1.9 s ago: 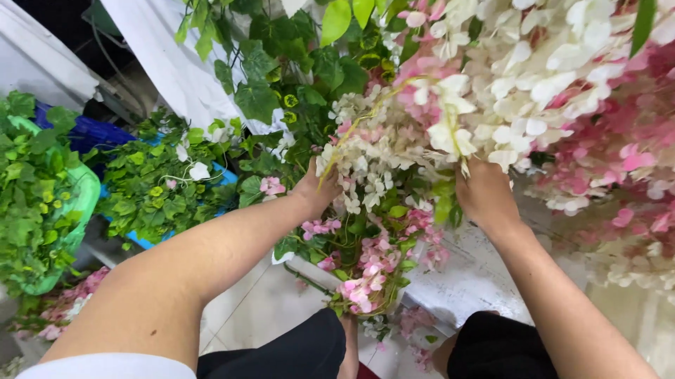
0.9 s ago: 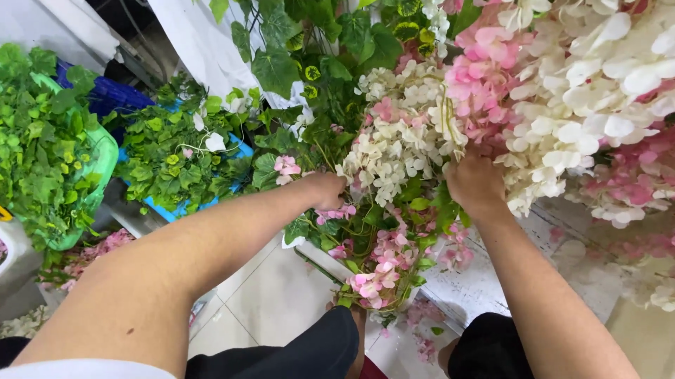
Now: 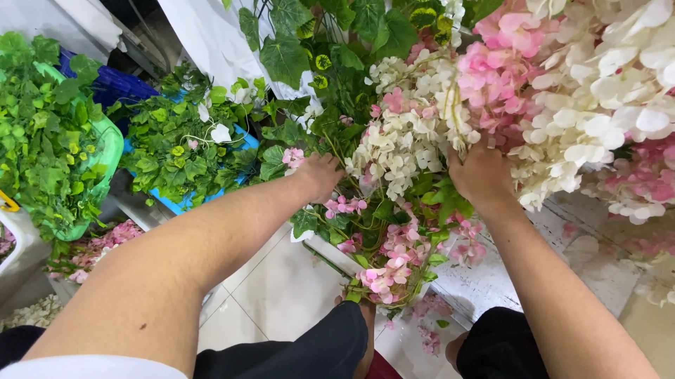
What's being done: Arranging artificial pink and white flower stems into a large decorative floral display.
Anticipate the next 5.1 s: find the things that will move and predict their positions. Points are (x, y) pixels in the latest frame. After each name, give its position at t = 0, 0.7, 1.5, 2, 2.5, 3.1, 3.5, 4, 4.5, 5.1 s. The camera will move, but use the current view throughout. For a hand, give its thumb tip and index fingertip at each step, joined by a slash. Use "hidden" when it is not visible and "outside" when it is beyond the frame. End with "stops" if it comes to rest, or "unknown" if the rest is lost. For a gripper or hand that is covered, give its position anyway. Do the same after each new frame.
white flower stem with green leaves: (451, 124) (430, 135) (447, 108) (399, 98) (350, 154) (346, 150) (344, 148) (355, 145) (372, 154) (390, 110)
pink wisteria flower strand: (499, 74) (498, 76) (501, 72) (499, 70) (490, 71) (515, 65) (522, 66) (535, 65) (502, 62) (502, 62)
left hand: (333, 191)/(339, 172) (364, 240)/(355, 230) (398, 187)/(395, 179) (433, 123)/(414, 139) (362, 153)/(375, 179) (351, 129)/(357, 139) (339, 124)/(333, 139) (349, 120)/(339, 140) (375, 127)/(363, 144) (394, 68)/(409, 90)
right hand: (450, 149)/(479, 148) (439, 171)/(465, 156) (469, 153)/(474, 134) (418, 193)/(429, 142) (456, 171)/(448, 131) (469, 163)/(484, 126) (499, 146)/(501, 143) (507, 151)/(511, 142) (444, 172)/(436, 150) (471, 143)/(468, 144)

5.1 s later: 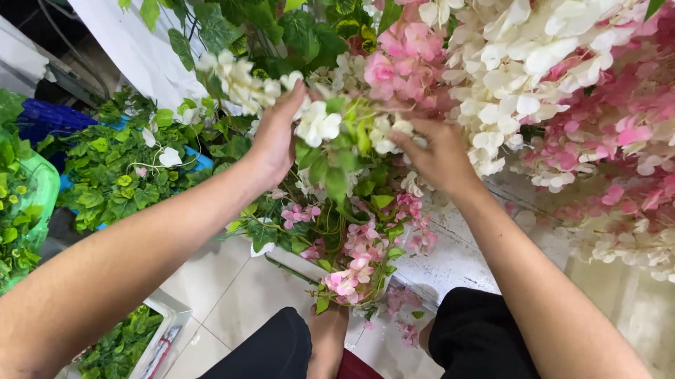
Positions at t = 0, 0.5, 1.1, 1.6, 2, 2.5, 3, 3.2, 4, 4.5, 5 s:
white flower stem with green leaves: (311, 116) (319, 94) (320, 116) (308, 130) (322, 161) (349, 170) (354, 159) (352, 153) (352, 152) (349, 145) (354, 142)
pink wisteria flower strand: (406, 65) (406, 65) (408, 68) (411, 67) (389, 84) (397, 89) (403, 84) (408, 82) (401, 91) (404, 91) (409, 80)
left hand: (305, 77)/(327, 96) (304, 38)/(322, 84) (293, 80)/(328, 94) (286, 94)/(310, 130) (319, 140)/(328, 175) (378, 196)/(358, 185) (370, 182)/(362, 179) (361, 171)/(358, 173) (369, 177)/(358, 170) (367, 168)/(356, 160) (367, 175)/(358, 168)
right hand: (395, 139)/(393, 139) (396, 138)/(401, 134) (414, 137)/(408, 126) (418, 145)/(406, 102) (379, 157)/(388, 131) (387, 164)/(382, 165) (389, 152)/(394, 159) (397, 151)/(402, 158) (380, 165)/(392, 168) (386, 169)/(407, 176) (387, 148)/(400, 159)

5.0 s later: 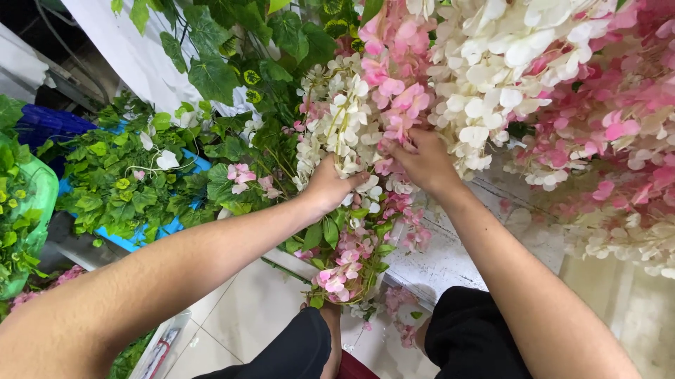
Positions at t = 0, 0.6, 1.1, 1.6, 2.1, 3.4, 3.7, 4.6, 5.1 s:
white flower stem with green leaves: (348, 142) (336, 145) (321, 137) (349, 155) (409, 126) (384, 147) (362, 149) (400, 148) (398, 119)
pink wisteria flower strand: (397, 79) (406, 74) (392, 75) (384, 70) (397, 55) (397, 55) (397, 55) (397, 55) (418, 63)
left hand: (361, 175)/(353, 168) (348, 169)/(341, 166) (346, 134)/(336, 146) (359, 200)/(362, 185) (379, 228)/(375, 160) (332, 168)/(308, 132) (327, 184)/(303, 154) (325, 194)/(318, 174) (297, 163)/(303, 148)
right hand: (380, 147)/(393, 158) (408, 145)/(420, 153) (395, 149)/(425, 108) (346, 158)/(368, 137) (401, 132)/(392, 142) (378, 171)/(399, 149) (359, 165)/(386, 141) (405, 164)/(415, 152) (399, 148)/(418, 129)

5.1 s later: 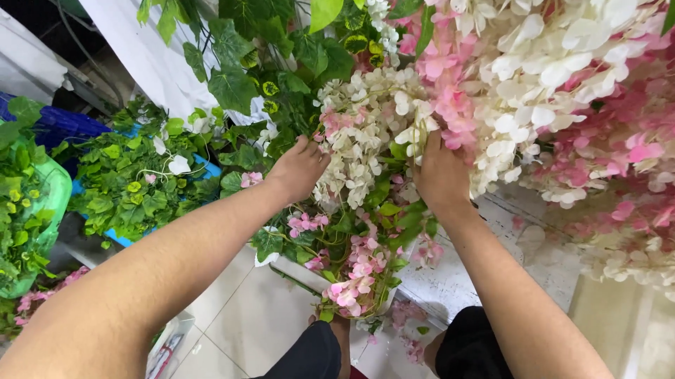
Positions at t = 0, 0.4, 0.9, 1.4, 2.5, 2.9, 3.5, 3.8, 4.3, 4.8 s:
white flower stem with green leaves: (413, 132) (384, 146) (366, 154) (328, 173) (304, 162) (300, 169) (311, 170) (312, 172) (320, 185) (347, 198)
pink wisteria flower strand: (448, 84) (425, 97) (420, 98) (420, 98) (464, 76) (470, 77) (467, 80) (471, 77) (424, 101) (411, 99)
left hand: (310, 172)/(317, 157) (294, 191)/(299, 185) (310, 224)/(306, 210) (359, 213)/(363, 196) (279, 126)/(290, 127) (278, 143)/(285, 139) (289, 145)/(300, 142) (290, 150)/(302, 148) (311, 161)/(318, 162) (356, 185)/(339, 201)
right hand: (413, 160)/(433, 143) (393, 173)/(406, 121) (385, 172)/(377, 139) (340, 177)/(333, 149) (473, 137)/(461, 128) (476, 155)/(467, 124) (483, 153)/(470, 134) (487, 142)/(484, 115) (460, 178)/(463, 151) (418, 177)/(429, 159)

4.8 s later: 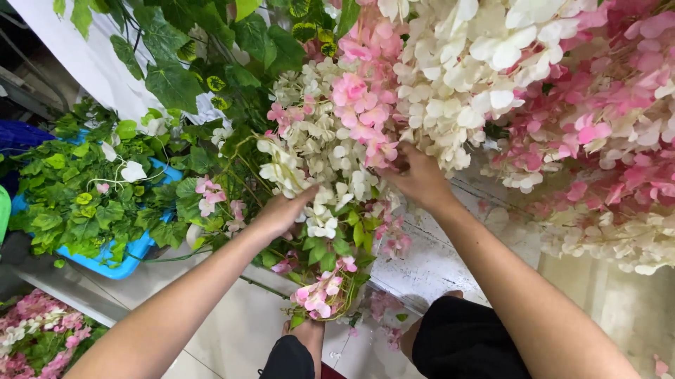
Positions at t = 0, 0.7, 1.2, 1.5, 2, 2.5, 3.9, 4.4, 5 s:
white flower stem with green leaves: (311, 200) (337, 190) (345, 194) (327, 203) (332, 204) (332, 196) (349, 227) (343, 229) (330, 226)
pink wisteria flower strand: (366, 93) (392, 93) (390, 94) (376, 97) (373, 99) (403, 92) (387, 97) (380, 102) (380, 102)
left hand: (319, 186)/(304, 203) (337, 175)/(301, 237) (362, 194)/(338, 191) (399, 188)/(398, 178) (377, 170)/(387, 175) (363, 172)/(364, 175) (347, 234)/(346, 239) (352, 238)/(349, 248) (307, 202)/(313, 186)
right hand: (382, 174)/(393, 154) (422, 150)/(413, 153) (427, 154)/(418, 161) (419, 160)/(411, 168) (428, 156)/(418, 166) (477, 143)/(464, 141) (413, 175)/(421, 156) (389, 213)/(389, 185) (382, 206)/(380, 188)

